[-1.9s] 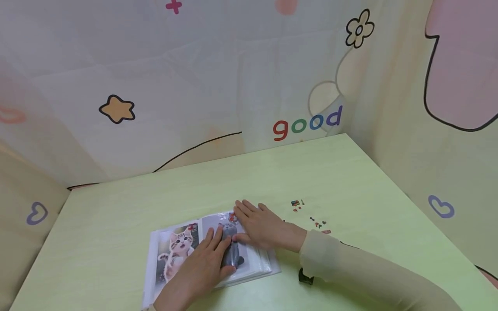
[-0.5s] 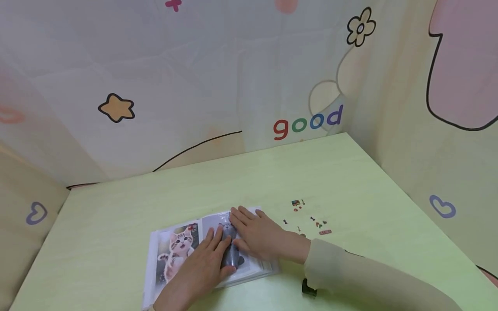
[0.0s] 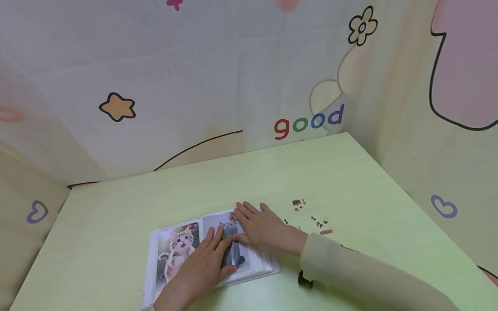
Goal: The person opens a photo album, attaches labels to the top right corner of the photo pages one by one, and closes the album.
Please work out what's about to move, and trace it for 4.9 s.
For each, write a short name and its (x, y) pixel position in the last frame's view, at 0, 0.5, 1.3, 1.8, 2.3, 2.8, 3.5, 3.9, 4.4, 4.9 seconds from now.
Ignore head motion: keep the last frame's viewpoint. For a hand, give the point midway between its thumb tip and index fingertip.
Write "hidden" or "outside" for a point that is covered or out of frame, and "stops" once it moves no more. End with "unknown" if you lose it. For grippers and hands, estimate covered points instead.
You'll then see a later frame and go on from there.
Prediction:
right hand: (237, 219) (235, 229) (236, 221) (237, 219) (237, 218) (241, 212) (238, 231) (240, 221) (242, 217) (248, 218)

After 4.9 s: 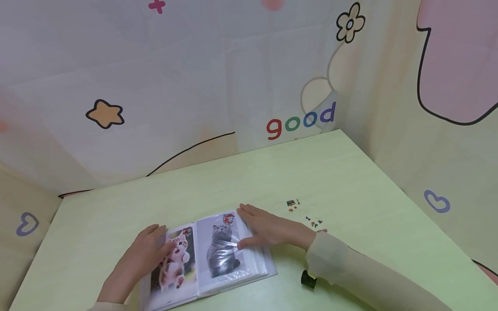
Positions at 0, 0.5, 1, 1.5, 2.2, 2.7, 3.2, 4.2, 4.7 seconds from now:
white photo album: (205, 259) (205, 259) (205, 258) (202, 257) (218, 251) (230, 248) stops
left hand: (178, 230) (167, 231) (165, 229) (156, 220) (186, 214) (213, 218) (219, 236) (237, 252) (238, 253)
right hand: (241, 221) (241, 221) (241, 222) (242, 222) (241, 219) (242, 212) (242, 220) (245, 240) (249, 238)

